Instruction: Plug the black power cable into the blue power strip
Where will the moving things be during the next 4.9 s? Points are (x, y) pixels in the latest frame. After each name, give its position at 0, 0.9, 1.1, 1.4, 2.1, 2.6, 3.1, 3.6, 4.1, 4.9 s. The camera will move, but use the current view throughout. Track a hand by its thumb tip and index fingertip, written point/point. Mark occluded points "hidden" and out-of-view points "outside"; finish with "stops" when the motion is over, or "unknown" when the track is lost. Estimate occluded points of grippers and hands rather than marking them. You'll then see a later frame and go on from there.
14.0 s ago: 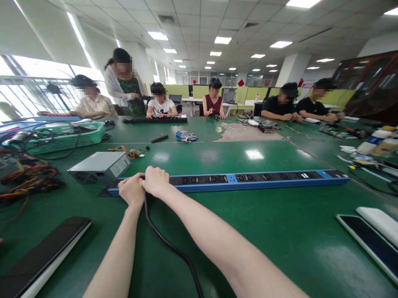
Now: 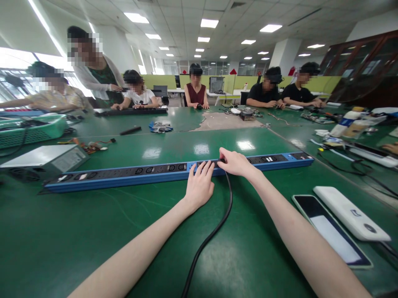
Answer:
black power cable: (218, 227) (225, 220) (225, 219) (215, 204) (220, 209) (219, 210) (220, 212) (219, 210) (220, 205) (251, 213)
right hand: (220, 162)/(221, 159) (244, 151)/(241, 152) (247, 161)/(242, 155) (240, 148)/(250, 149) (237, 150)/(242, 158) (233, 152)/(239, 156) (231, 152)/(238, 157) (231, 153)/(238, 158) (235, 146)/(240, 148) (265, 141)/(265, 145)

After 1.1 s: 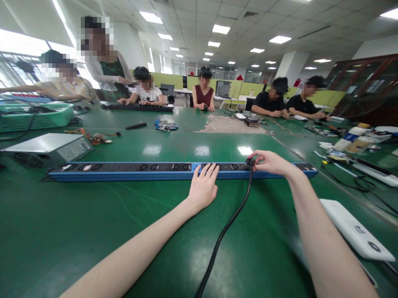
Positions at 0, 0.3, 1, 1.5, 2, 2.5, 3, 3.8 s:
black power cable: (228, 224) (219, 207) (223, 213) (221, 214) (222, 216) (222, 214) (223, 210) (255, 221)
right hand: (254, 168)/(249, 161) (249, 154)/(258, 156) (244, 155)/(249, 163) (240, 157)/(245, 161) (238, 157)/(243, 162) (238, 158)/(244, 163) (243, 151)/(247, 153) (274, 149)/(273, 153)

